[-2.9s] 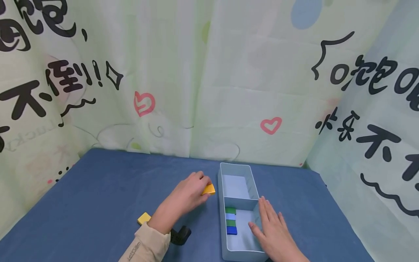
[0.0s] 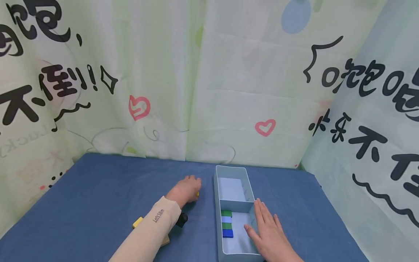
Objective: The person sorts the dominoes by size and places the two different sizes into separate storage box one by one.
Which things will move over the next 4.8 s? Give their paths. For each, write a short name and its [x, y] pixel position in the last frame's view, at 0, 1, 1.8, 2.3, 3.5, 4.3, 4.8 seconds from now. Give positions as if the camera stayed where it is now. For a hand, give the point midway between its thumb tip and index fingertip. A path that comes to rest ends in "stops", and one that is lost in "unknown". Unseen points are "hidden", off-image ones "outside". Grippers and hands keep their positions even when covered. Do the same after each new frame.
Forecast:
orange domino: [198, 194] hidden [235, 185] hidden [230, 198] [226, 196] [226, 196]
left hand: [203, 190] [214, 176] [237, 181] [239, 189] [235, 196] [234, 186] [220, 187]

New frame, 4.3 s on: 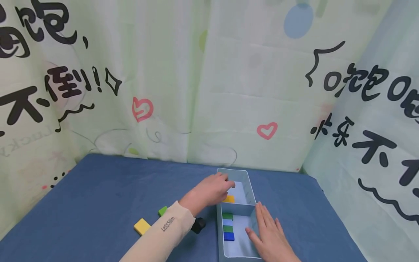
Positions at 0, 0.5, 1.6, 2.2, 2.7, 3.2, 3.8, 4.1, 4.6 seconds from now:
light green domino: [163, 212] [163, 212] [163, 212] [163, 212] [163, 212] [163, 212] [167, 217] [168, 216] [176, 216]
yellow domino: [143, 227] [143, 227] [143, 227] [143, 227] [143, 227] [150, 225] [157, 224] [162, 222] hidden
plain wooden domino: [158, 241] [158, 241] [158, 241] [158, 241] [158, 241] [159, 239] [158, 240] [163, 236] [174, 233]
left hand: [235, 189] [222, 190] [193, 205] [175, 204] [166, 205] [173, 217] [177, 219] [180, 217] [190, 219]

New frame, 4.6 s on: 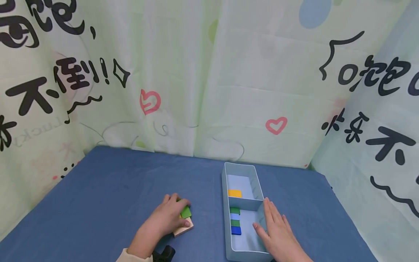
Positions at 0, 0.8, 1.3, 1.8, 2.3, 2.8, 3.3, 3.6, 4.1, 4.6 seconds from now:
light green domino: [185, 211] [198, 208] [209, 211] [214, 216] [215, 219] [215, 218] [216, 213] [214, 207] [216, 199] [222, 189]
plain wooden domino: [183, 227] hidden hidden hidden hidden hidden hidden hidden [192, 230] [192, 230]
left hand: [198, 213] [206, 207] [213, 211] [217, 214] [221, 216] [220, 217] [222, 211] [221, 206] [221, 197] [227, 188]

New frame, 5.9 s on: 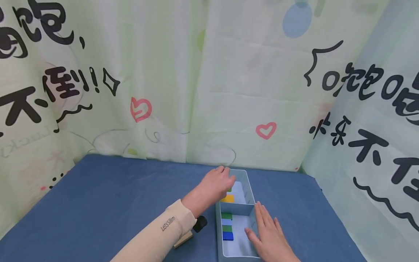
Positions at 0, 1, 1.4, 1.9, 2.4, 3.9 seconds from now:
left hand: [233, 186] [237, 187] [235, 191] [235, 193] [236, 186] [209, 197]

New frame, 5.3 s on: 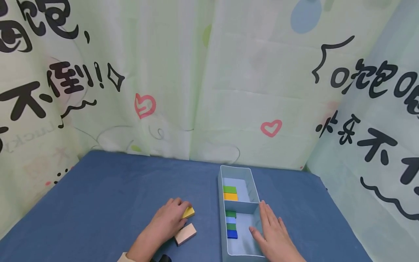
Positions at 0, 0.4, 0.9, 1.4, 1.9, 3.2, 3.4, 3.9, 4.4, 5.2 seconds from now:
yellow domino: [188, 213] [189, 212] [189, 213] [190, 214] [190, 213] [208, 188] [212, 186] [222, 181] [230, 179] hidden
left hand: [196, 213] [197, 212] [196, 211] [198, 215] [198, 212] [214, 187] [218, 184] [228, 180] [235, 177] [247, 180]

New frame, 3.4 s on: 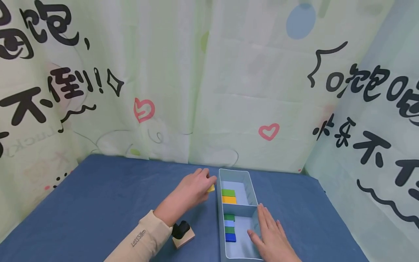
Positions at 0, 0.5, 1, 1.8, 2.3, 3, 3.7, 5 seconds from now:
yellow domino: [211, 188] [220, 184] [229, 182] hidden hidden hidden hidden [227, 186]
left hand: [216, 187] [226, 183] [233, 180] [245, 183] [241, 184] [237, 188] [241, 185] [220, 191]

